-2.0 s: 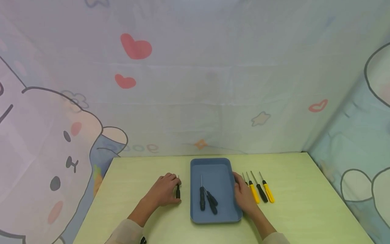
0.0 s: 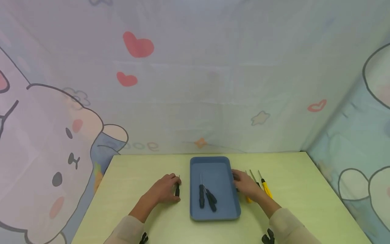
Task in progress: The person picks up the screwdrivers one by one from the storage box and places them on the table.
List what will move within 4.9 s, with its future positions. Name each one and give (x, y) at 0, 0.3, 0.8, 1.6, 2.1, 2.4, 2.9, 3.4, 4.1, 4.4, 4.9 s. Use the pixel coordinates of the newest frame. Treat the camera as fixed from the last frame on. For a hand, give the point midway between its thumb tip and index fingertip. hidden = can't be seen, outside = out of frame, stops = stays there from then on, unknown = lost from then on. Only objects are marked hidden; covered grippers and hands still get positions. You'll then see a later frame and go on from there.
left hand: (179, 188) (179, 188) (180, 188) (181, 190) (184, 186) (187, 183) (191, 181) (194, 184) (196, 186) (198, 187) (201, 189)

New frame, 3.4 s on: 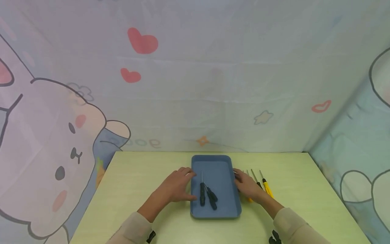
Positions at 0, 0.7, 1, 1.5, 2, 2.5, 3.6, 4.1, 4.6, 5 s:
long black screwdriver: (202, 190) (202, 190) (202, 190) (202, 190) (202, 190) (202, 190) (202, 186) (200, 183) (198, 180) (195, 179)
left hand: (195, 182) (197, 184) (198, 185) (201, 187) (202, 189) (203, 189) (202, 185) (200, 183) (198, 181) (195, 181)

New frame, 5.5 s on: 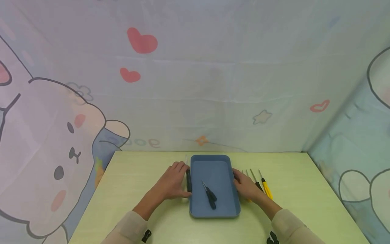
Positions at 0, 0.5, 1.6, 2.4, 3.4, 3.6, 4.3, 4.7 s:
long black screwdriver: (189, 177) (183, 177) (176, 177) (172, 177) (170, 181) stops
left hand: (190, 178) (185, 178) (178, 177) (174, 177) (172, 181) stops

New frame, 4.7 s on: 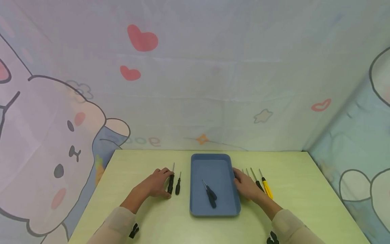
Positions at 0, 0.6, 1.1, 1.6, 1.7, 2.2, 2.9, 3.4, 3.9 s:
left hand: (172, 181) (172, 181) (174, 177) (178, 175) (179, 174) (183, 172) (191, 176) (196, 178) (199, 179)

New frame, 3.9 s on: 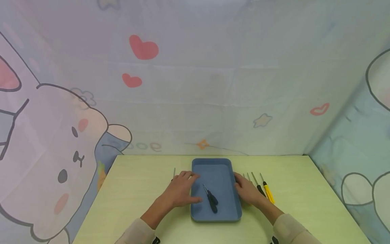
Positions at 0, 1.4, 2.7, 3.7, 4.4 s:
left hand: (199, 183) (207, 192) (211, 198) stops

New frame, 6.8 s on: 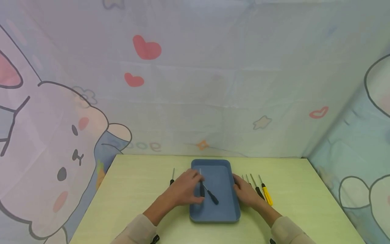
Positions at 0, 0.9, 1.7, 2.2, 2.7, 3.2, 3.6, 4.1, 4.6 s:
medium black screwdriver: (202, 186) (194, 183) (186, 178) (182, 176) (178, 175) (173, 175) (168, 175) (165, 176) (164, 178)
left hand: (202, 185) (194, 182) (187, 177) (183, 177) (179, 175) (175, 175) (171, 175) (167, 176) (166, 179)

